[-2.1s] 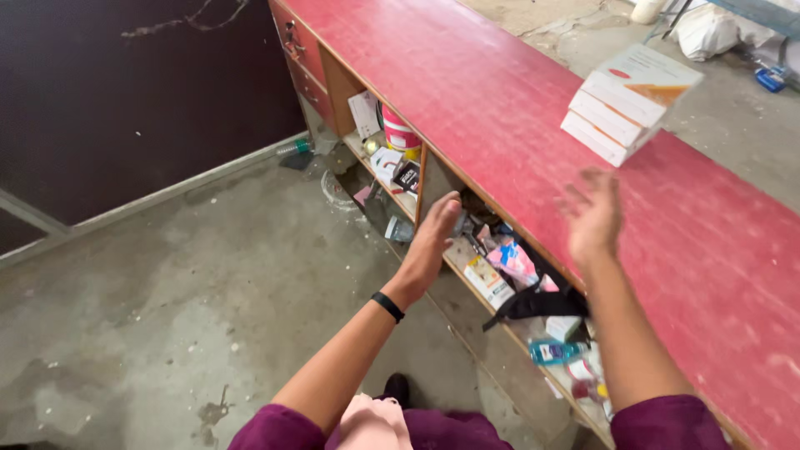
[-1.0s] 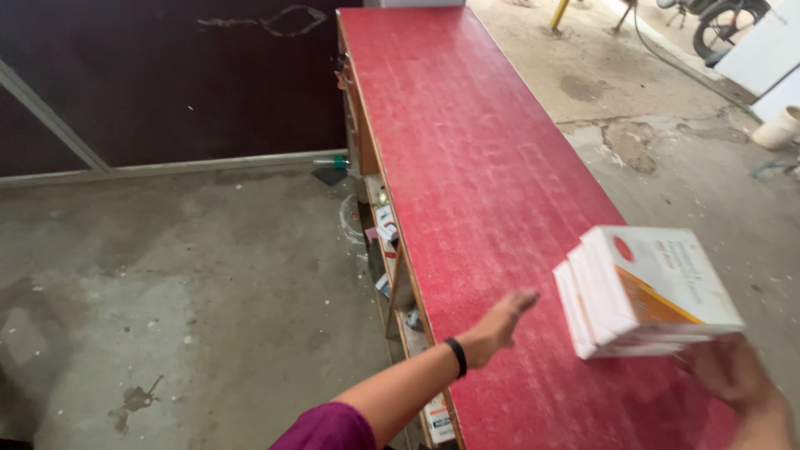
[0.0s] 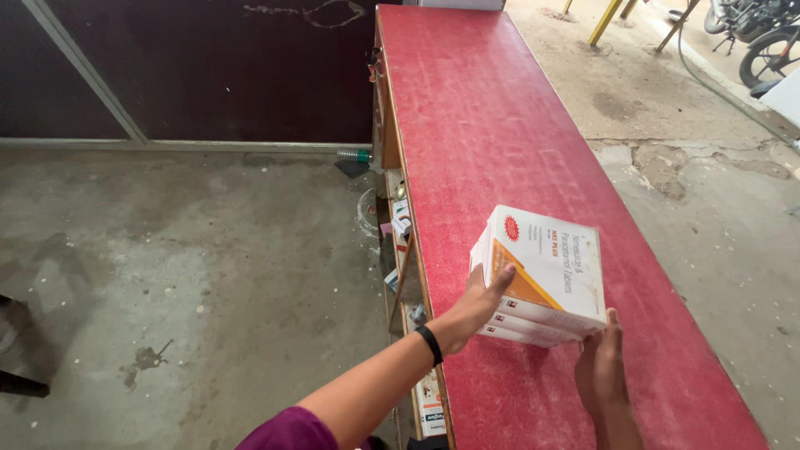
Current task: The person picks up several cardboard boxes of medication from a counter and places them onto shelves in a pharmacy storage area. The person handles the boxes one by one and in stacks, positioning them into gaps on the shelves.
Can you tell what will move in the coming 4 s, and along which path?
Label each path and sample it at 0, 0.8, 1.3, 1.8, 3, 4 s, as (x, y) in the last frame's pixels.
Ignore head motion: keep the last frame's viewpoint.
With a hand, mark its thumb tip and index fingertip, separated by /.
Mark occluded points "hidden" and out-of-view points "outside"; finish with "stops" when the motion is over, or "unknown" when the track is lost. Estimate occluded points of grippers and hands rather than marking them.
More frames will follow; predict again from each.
stack of white and orange medicine boxes: (545, 270) (69, 431) outside hidden hidden hidden
left hand: (513, 266)/(498, 259) (282, 283)/(288, 251) outside unknown
right hand: (614, 315)/(583, 298) (412, 247)/(392, 213) outside unknown

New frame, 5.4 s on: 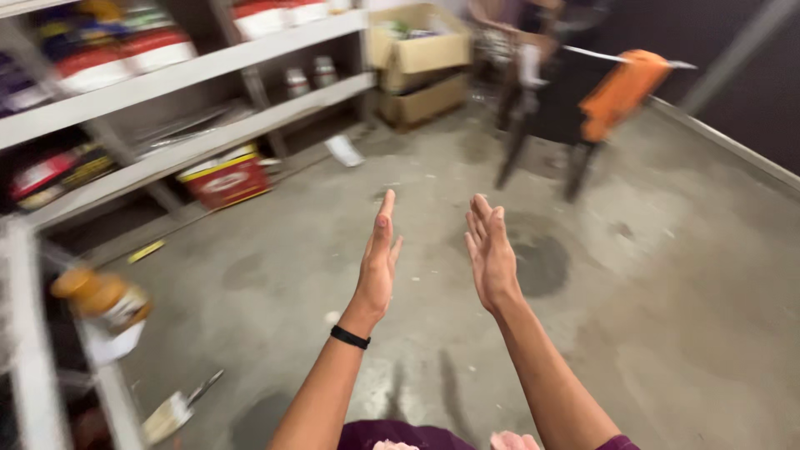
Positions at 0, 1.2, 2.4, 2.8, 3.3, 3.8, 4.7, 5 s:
left hand: (379, 217)/(390, 189) outside outside outside outside (769, 269)/(678, 279) outside unknown
right hand: (499, 211)/(477, 199) outside outside outside outside (749, 198)/(680, 173) outside unknown

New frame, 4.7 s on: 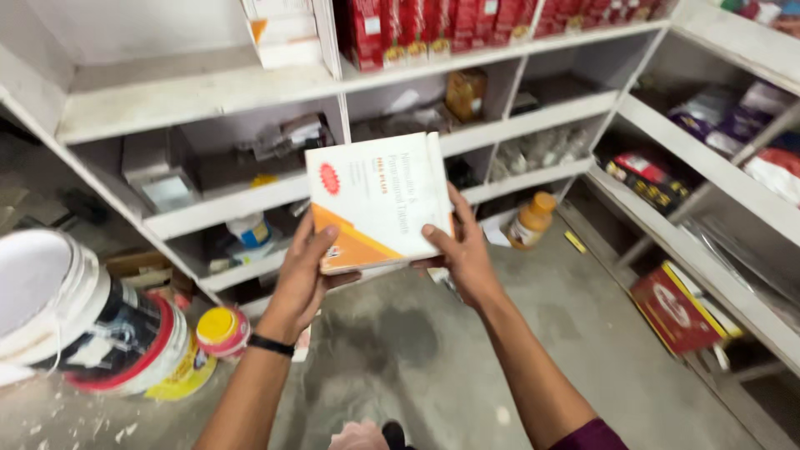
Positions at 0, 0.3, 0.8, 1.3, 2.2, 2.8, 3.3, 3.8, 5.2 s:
white and orange medicine box: (379, 202) (300, 77) outside outside hidden hidden hidden hidden hidden
left hand: (331, 225)/(329, 199) (263, 100)/(262, 91) outside outside (279, 12)/outside (459, 76)/(462, 64) (586, 108)/(597, 96) (680, 60)/(685, 52) (762, 0)/outside
right hand: (427, 225)/(443, 179) (343, 92)/(355, 59) outside outside outside (517, 80)/(516, 76) (642, 133)/(642, 131) (732, 88)/(732, 87) outside

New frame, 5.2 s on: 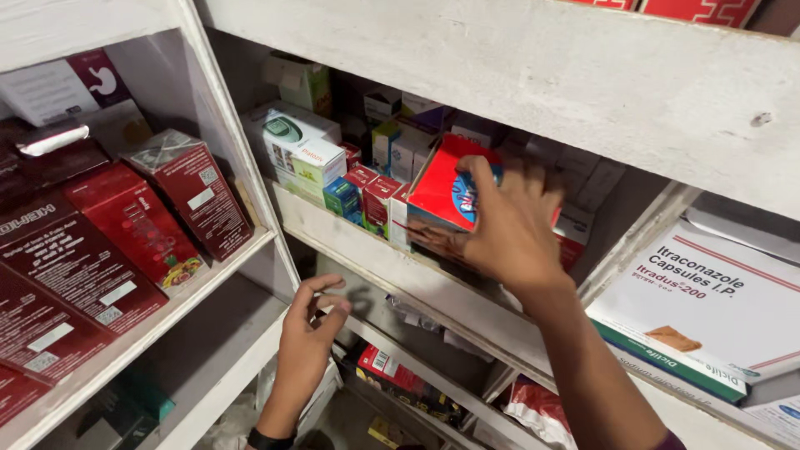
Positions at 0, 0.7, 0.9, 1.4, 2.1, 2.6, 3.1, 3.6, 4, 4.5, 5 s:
red and blue pet food box: (460, 194) outside outside outside hidden hidden hidden hidden hidden hidden hidden
left hand: (344, 307)/(340, 283) outside/(178, 411) outside outside unknown
right hand: (458, 235)/(467, 166) outside/(329, 349) outside outside unknown

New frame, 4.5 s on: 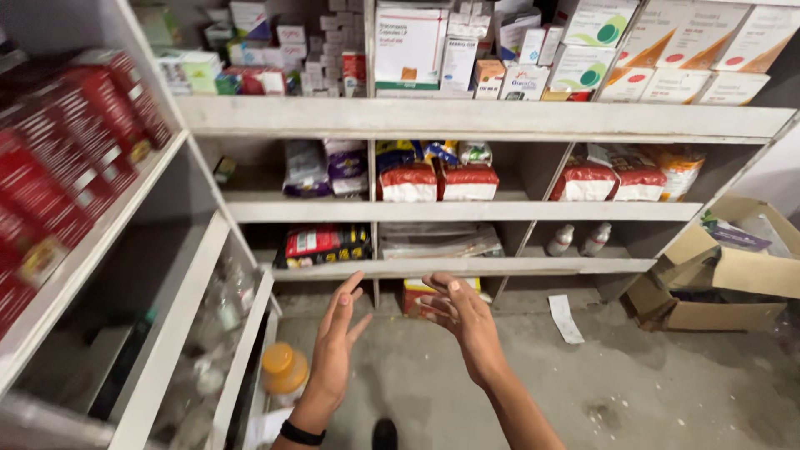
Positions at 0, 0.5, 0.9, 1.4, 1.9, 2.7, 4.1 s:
white and orange NES PLUS box: (759, 37) (759, 37) (759, 37) (759, 37) (775, 8) (738, 72) (592, 149)
left hand: (340, 296)/(359, 273) (390, 143)/(408, 142) (521, 84)/(532, 92) (741, 5)/(730, 14) outside (797, 17)/(750, 21) (646, 109)/(623, 115)
right hand: (458, 283)/(436, 274) (485, 150)/(471, 155) (645, 74)/(627, 79) outside outside outside (749, 50)/(719, 66)

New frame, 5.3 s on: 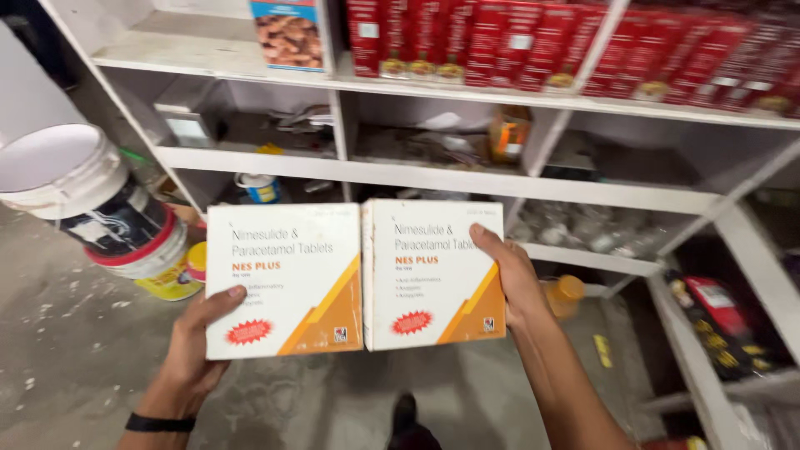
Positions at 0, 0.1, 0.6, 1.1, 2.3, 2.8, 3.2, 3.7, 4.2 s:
white and orange NES PLUS box: (285, 280) (249, 240) (202, 103) (167, 58) outside outside outside hidden hidden
white and orange NES PLUS box: (434, 273) (394, 230) (314, 106) (259, 92) hidden hidden hidden hidden hidden
left hand: (238, 293)/(258, 273) (204, 252)/(226, 242) (165, 108)/(185, 111) (145, 45)/(163, 55) (234, 17)/outside (259, 33)/outside (298, 38)/(354, 55) (545, 290)/(610, 302) outside
right hand: (478, 232)/(458, 236) (434, 188)/(416, 197) (342, 69)/(336, 77) (287, 68)/(285, 82) outside (245, 25)/(251, 13) (341, 82)/(387, 86) outside outside

